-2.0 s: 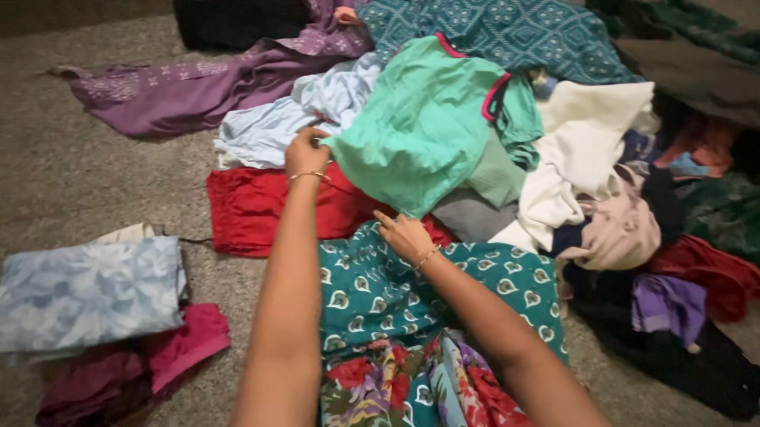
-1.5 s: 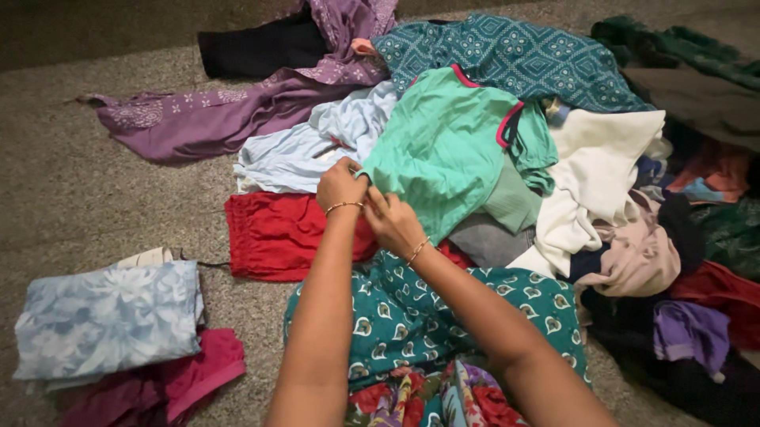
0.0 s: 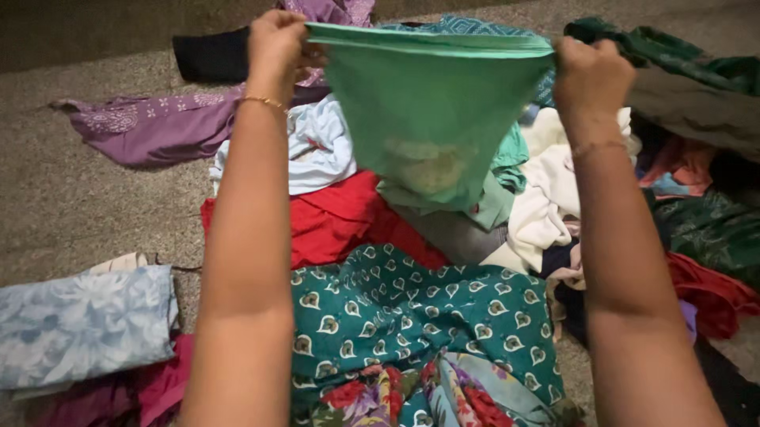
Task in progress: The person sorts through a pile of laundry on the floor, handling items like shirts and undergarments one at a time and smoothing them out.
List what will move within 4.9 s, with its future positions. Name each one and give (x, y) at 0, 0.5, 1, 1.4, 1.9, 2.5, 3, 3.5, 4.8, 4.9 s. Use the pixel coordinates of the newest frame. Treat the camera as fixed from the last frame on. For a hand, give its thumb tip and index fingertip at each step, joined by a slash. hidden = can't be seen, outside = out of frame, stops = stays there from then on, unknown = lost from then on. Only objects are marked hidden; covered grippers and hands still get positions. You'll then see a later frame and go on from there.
mint green tank top with pink trim: (427, 113) (487, 23) (447, 183) (450, 204) (439, 173) (440, 176) (449, 169) (438, 186) (441, 185) (439, 208)
left hand: (298, 19)/(301, 13) (316, 15)/outside (359, 234)/(358, 230) (369, 260)/(373, 255) (374, 186)/(355, 174) (389, 243)/(387, 229) (369, 177)/(368, 176) (354, 134)/(352, 117) (406, 174)/(393, 174) (435, 194)/(421, 190)
right hand: (571, 52)/(559, 52) (624, 57)/(633, 45) (535, 258)/(534, 247) (533, 271)/(535, 255) (503, 162)/(526, 135) (487, 212)/(502, 205) (510, 201)/(522, 194) (535, 158)/(543, 141) (489, 181)/(490, 185) (457, 184)/(462, 189)

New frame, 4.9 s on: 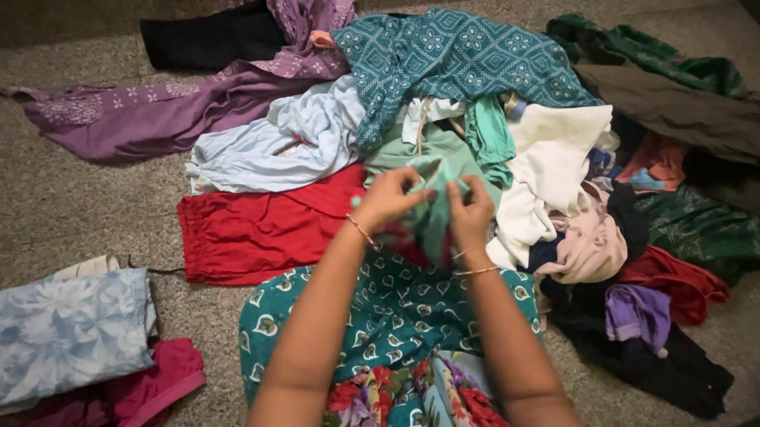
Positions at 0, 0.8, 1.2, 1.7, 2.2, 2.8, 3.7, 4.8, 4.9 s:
mint green tank top with pink trim: (432, 208) (422, 222) (402, 212) (404, 214) (433, 224) (426, 195) (443, 201) (446, 208) (446, 208)
left hand: (429, 193)/(413, 189) (398, 208)/(408, 182) (387, 189)/(377, 173) (404, 199)/(402, 176) (395, 218)/(396, 210) (359, 171)/(356, 164) (377, 173)/(365, 145) (414, 217)/(425, 191) (418, 210)/(430, 187)
right hand: (450, 183)/(455, 187) (449, 199)/(448, 187) (457, 203)/(453, 194) (424, 185)/(423, 178) (453, 167)/(451, 164) (491, 161)/(488, 160) (479, 198)/(492, 181) (413, 229)/(418, 226) (427, 211)/(425, 202)

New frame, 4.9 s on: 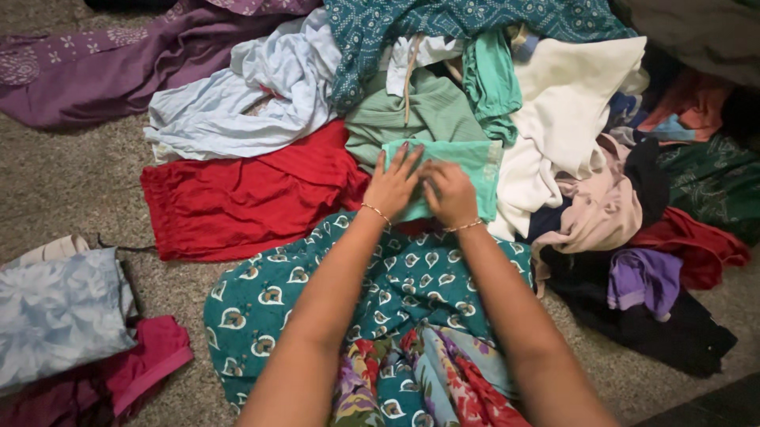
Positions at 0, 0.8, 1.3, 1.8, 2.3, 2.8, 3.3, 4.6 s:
mint green shorts: (492, 85) (492, 85) (503, 80) (375, 113) (315, 148) (364, 129) (406, 134) (443, 162)
left hand: (415, 182)/(429, 156) (426, 206)/(428, 155) (425, 207)/(427, 158) (425, 158)/(388, 116) (395, 147)/(357, 124) (383, 154)/(370, 139) (344, 107)/(345, 100) (432, 244)/(430, 243)
right hand: (424, 185)/(422, 174) (464, 129)/(490, 108) (477, 118)/(492, 108) (410, 141)/(396, 99) (395, 171)/(380, 116) (423, 149)/(424, 92) (468, 144)/(473, 116) (479, 174)/(516, 153)

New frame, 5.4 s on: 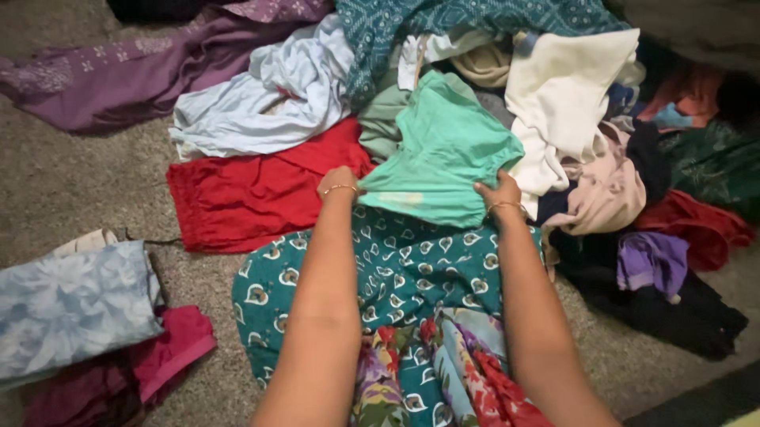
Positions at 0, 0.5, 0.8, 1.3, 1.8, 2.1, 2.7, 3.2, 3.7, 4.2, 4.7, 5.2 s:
mint green shorts: (445, 154) (425, 152) (410, 159) (437, 169) (441, 154) (440, 152) (445, 175) (452, 166) (438, 159) (446, 161) (434, 193) (424, 186)
left hand: (363, 188)/(350, 179) (392, 150)/(385, 146) (390, 146)/(404, 159) (391, 145)/(380, 136) (379, 131)/(376, 114) (378, 128)/(369, 121) (396, 151)/(386, 146) (482, 205)/(492, 163) (454, 153)/(454, 121) (448, 169)/(455, 147) (417, 164)/(422, 158) (412, 155)/(414, 150)
right hand: (477, 185)/(492, 169) (445, 160)/(457, 135) (435, 147)/(433, 126) (496, 149)/(508, 150) (485, 168)/(494, 139) (505, 158)/(511, 148) (506, 143)/(504, 145) (502, 179)/(534, 138) (470, 155)/(497, 118) (473, 154)/(513, 103) (448, 193)/(457, 172) (431, 200)/(447, 170)

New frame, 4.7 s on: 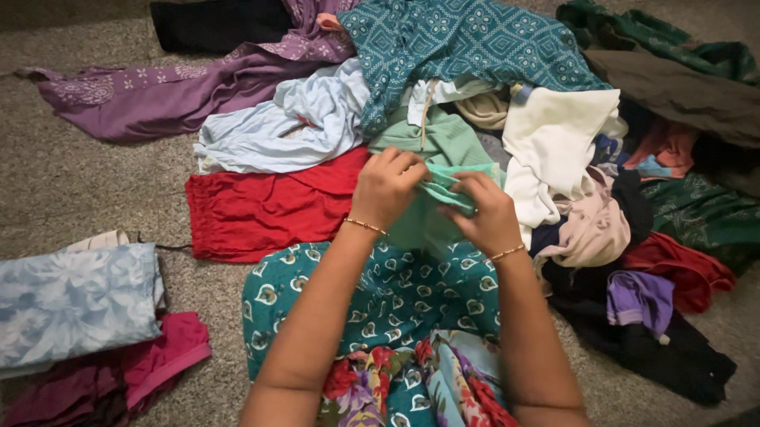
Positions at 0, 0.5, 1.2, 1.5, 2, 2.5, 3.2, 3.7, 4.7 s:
mint green shorts: (433, 208) (424, 201) (429, 213) (429, 208) (431, 210) (431, 217) (461, 156) (454, 190) (456, 191)
left hand: (418, 181)/(424, 175) (414, 172)/(417, 168) (421, 190)/(415, 174) (422, 185)/(416, 172) (417, 188)/(418, 177) (426, 197)/(431, 176) (383, 163)/(388, 158) (422, 213)/(420, 199) (464, 223)/(475, 178)
right hand: (446, 209)/(455, 189) (430, 214)/(446, 188) (446, 194)/(466, 188) (450, 190)/(473, 186) (444, 199)/(467, 187) (433, 210)/(439, 180) (537, 165)/(525, 152) (513, 203)/(515, 192) (502, 203)/(512, 186)

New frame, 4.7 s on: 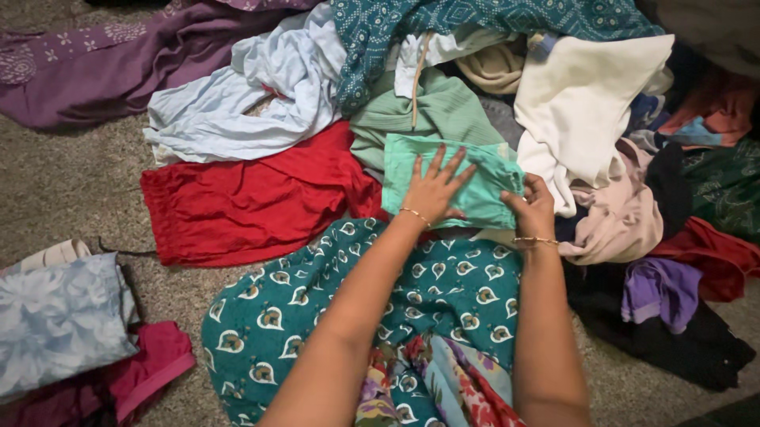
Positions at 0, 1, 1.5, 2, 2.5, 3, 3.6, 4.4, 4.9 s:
mint green tank top with pink trim: (449, 182) (449, 182) (449, 182) (449, 182) (449, 182) (449, 182) (436, 190) (441, 185) (443, 179)
mint green shorts: (451, 181) (408, 173) (409, 158) (391, 175) (413, 170) (330, 154) stops
left hand: (460, 217)/(473, 167) (391, 170)/(383, 147) (371, 163)/(390, 131) (340, 174)/(402, 150) (392, 182)/(374, 132) (336, 154)/(295, 137) stops
right hand: (503, 195)/(516, 175) (423, 176)/(434, 152) (437, 172)/(436, 119) (421, 191)/(392, 133) (455, 153)/(448, 140) (405, 207)/(384, 175) (481, 165)/(466, 155) (407, 213)/(395, 180) (478, 169)/(480, 165)

